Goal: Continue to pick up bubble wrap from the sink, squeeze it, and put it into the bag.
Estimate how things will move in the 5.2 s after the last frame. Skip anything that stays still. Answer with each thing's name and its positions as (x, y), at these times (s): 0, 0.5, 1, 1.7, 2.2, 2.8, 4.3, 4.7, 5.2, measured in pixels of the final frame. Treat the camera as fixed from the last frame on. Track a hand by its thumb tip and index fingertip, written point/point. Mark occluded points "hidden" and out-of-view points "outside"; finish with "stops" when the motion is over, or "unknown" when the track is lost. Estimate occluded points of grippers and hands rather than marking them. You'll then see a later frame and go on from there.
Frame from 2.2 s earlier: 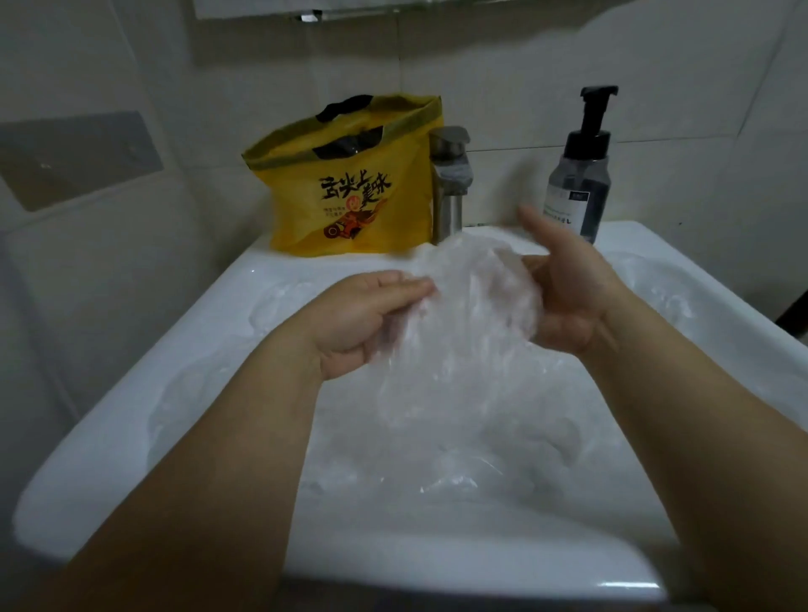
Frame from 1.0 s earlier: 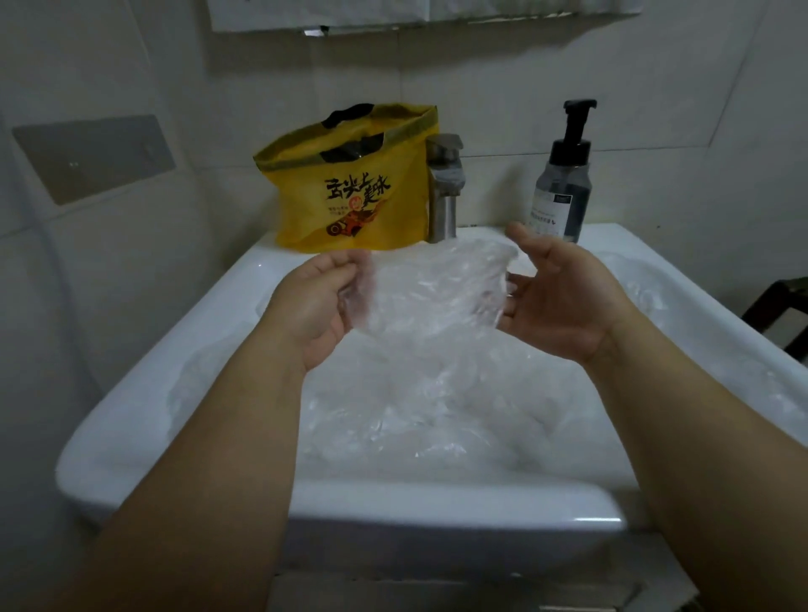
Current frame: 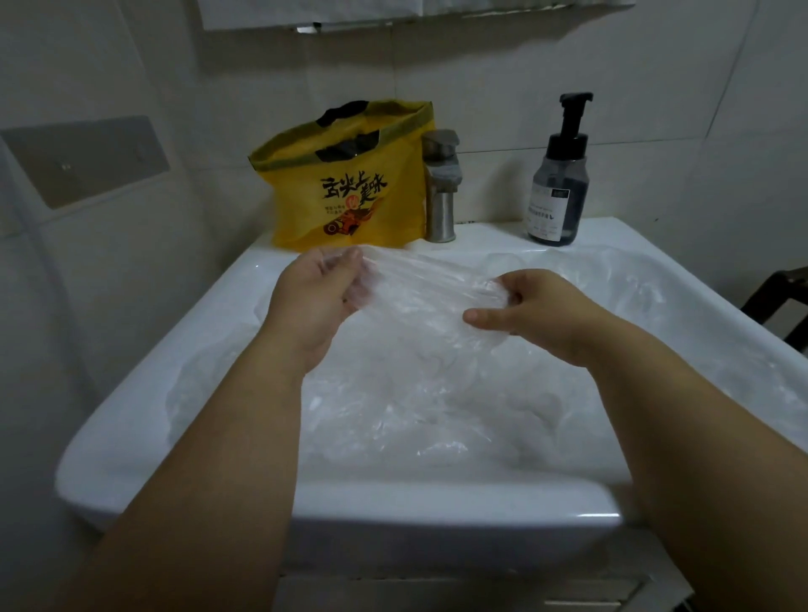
clear plastic wrap piece: (423, 293) (438, 261) (461, 292) (457, 222) (477, 272) (419, 308) (434, 326) (429, 284) (445, 305)
left hand: (357, 251)/(365, 252) (344, 229)/(352, 250) (435, 336)/(426, 312) (451, 302)/(454, 294) (466, 347)/(468, 348) (415, 280)/(423, 277) (437, 294)/(444, 298) (406, 281)/(417, 273) (409, 304)/(423, 295)
right hand: (457, 310)/(475, 292) (496, 252)/(493, 237) (481, 257)/(475, 231) (463, 216)/(414, 246) (495, 208)/(474, 215) (449, 263)/(451, 218) (412, 325)/(425, 282) (442, 284)/(430, 273) (463, 292)/(467, 286)

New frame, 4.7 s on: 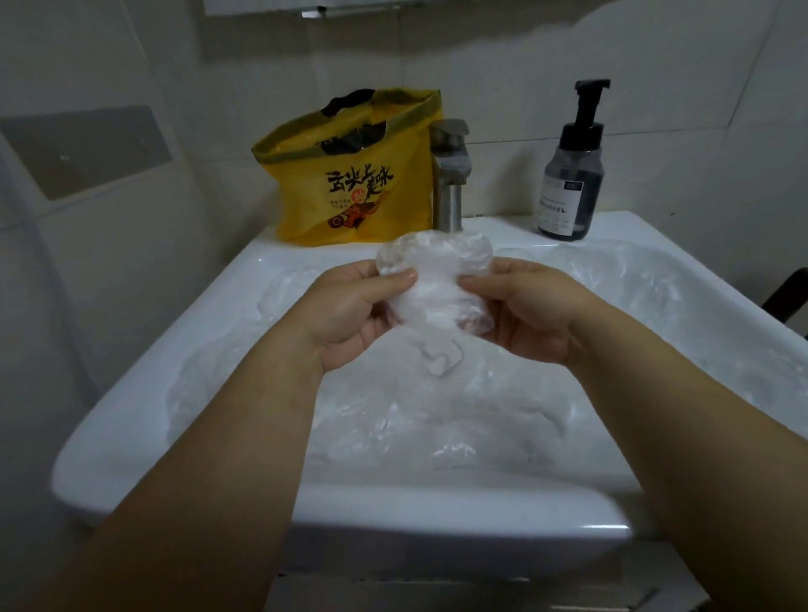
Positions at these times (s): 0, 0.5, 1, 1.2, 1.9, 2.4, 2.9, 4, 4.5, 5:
clear plastic wrap piece: (437, 280) (454, 302) (439, 304) (444, 289) (426, 267) (419, 278) (444, 293) (446, 278) (433, 258) (438, 276)
left hand: (413, 277)/(424, 269) (415, 301)/(430, 292) (434, 290)/(431, 297) (431, 297)/(428, 269) (420, 235)/(421, 235) (410, 241)/(421, 244) (424, 295)/(428, 281) (429, 280)/(426, 275) (410, 258)/(404, 232) (417, 271)/(424, 267)
right hand: (450, 280)/(438, 268) (472, 289)/(477, 283) (447, 301)/(450, 285) (456, 299)/(452, 259) (445, 278)/(439, 289) (437, 287)/(432, 297) (460, 280)/(451, 278) (458, 266)/(453, 279) (454, 271)/(460, 258) (466, 275)/(453, 276)

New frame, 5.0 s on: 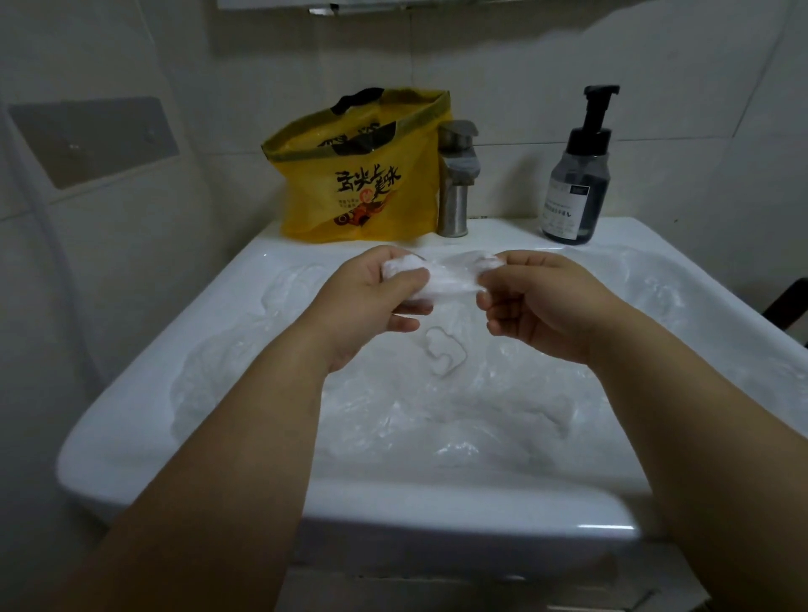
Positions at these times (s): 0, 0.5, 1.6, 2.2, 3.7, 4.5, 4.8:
clear plastic wrap piece: (446, 275) (449, 274) (412, 248) (399, 255) (333, 101) hidden hidden
left hand: (424, 269)/(432, 265) (416, 275)/(430, 268) (445, 252)/(468, 266) (468, 252)/(480, 274) (298, 82)/(304, 75) (379, 113)/(405, 105) (475, 331)/(465, 282)
right hand: (473, 275)/(461, 276) (484, 271)/(473, 260) (445, 276)/(441, 281) (436, 280)/(421, 307) (400, 105)/(397, 118) (424, 157)/(419, 173) (477, 256)/(469, 264)

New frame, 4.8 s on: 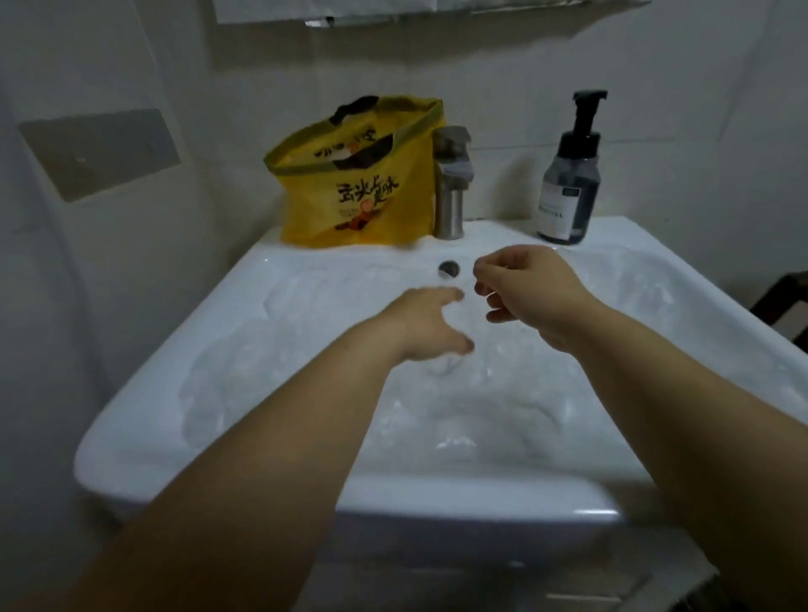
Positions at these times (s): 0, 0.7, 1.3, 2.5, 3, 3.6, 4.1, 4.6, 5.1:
clear plastic wrap piece: (446, 360) (452, 313) (473, 285) (471, 300) (436, 270) (459, 252) (445, 280) (449, 290) (442, 270)
left hand: (472, 331)/(461, 284) (420, 246)/(412, 281) (464, 280)/(418, 220) (405, 285)/(392, 269) (441, 244)/(443, 256) (427, 244)/(422, 258) (394, 286)/(406, 275) (419, 280)/(415, 274) (404, 249)/(381, 245)
right hand: (472, 259)/(464, 267) (498, 282)/(492, 260) (499, 243)/(491, 261) (505, 241)/(512, 248) (484, 228)/(454, 257) (505, 237)/(496, 241) (510, 272)/(511, 262) (491, 265)/(493, 246) (497, 277)/(502, 236)

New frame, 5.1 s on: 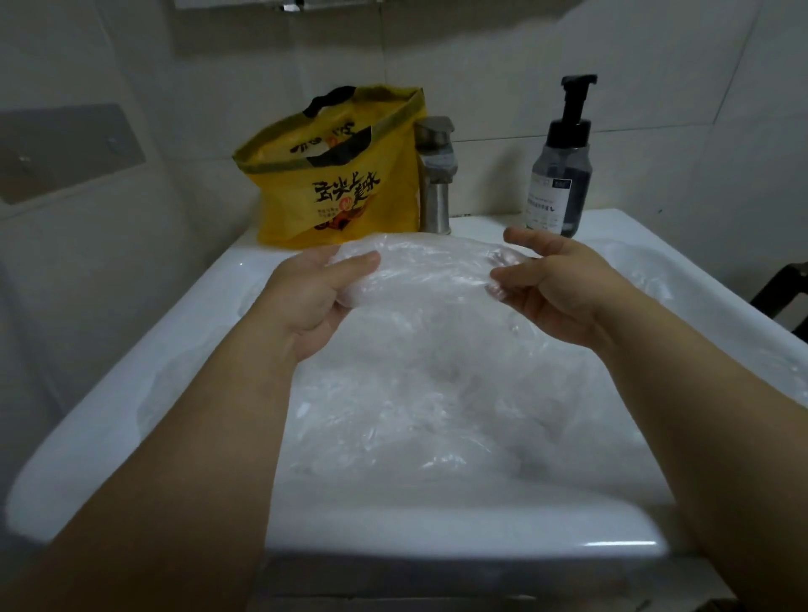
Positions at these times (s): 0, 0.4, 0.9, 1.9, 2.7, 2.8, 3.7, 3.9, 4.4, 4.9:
clear plastic wrap piece: (427, 270) (420, 254) (417, 276) (379, 273) (410, 288) (425, 286) (419, 288) (432, 277) (446, 283) (437, 307)
left hand: (383, 248)/(361, 245) (386, 270)/(384, 246) (385, 272)/(382, 250) (347, 230)/(348, 231) (415, 295)/(415, 276) (432, 296)/(436, 277) (407, 259)/(417, 260) (411, 275)/(423, 262) (410, 287)/(429, 266) (432, 282)/(429, 297)
right hand: (485, 276)/(489, 232) (484, 275)/(479, 235) (456, 307)/(458, 319) (414, 316)/(417, 325) (410, 297)/(404, 309) (423, 279)/(427, 300) (425, 274)/(429, 276) (440, 285)/(430, 281) (467, 282)/(470, 275) (441, 272)/(447, 282)

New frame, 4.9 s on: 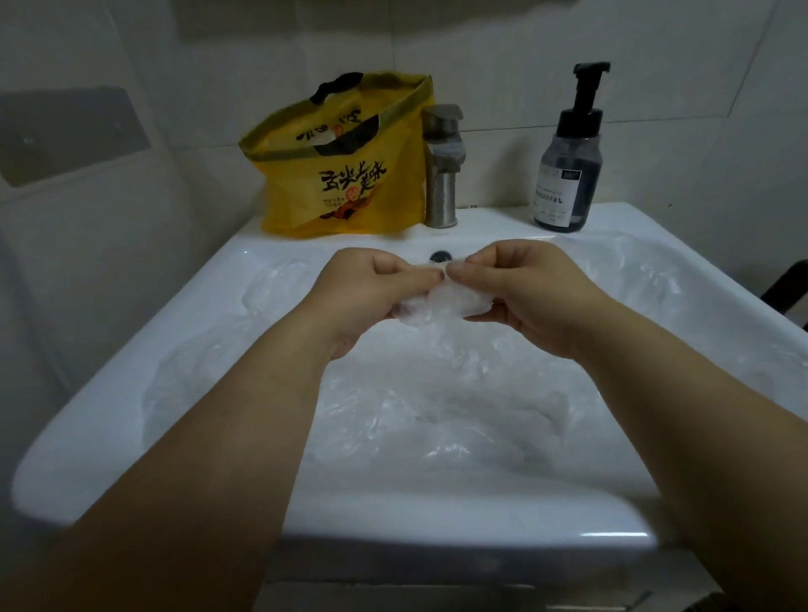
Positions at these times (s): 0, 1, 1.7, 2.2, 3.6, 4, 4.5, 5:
clear plastic wrap piece: (443, 297) (415, 253) (439, 263) (445, 252) (446, 279) (449, 283) (450, 295) (451, 269)
left hand: (438, 271)/(436, 286) (459, 246)/(479, 255) (421, 251)/(427, 252) (403, 259)/(422, 261) (424, 273)/(440, 257) (415, 282)/(441, 273) (421, 296)/(439, 292) (433, 288)/(441, 275)
right hand: (448, 261)/(453, 272) (429, 285)/(419, 281) (449, 257)/(462, 230) (477, 259)/(468, 253) (472, 273)/(460, 266) (485, 268)/(483, 266) (480, 287)/(463, 282) (453, 261)/(455, 263)

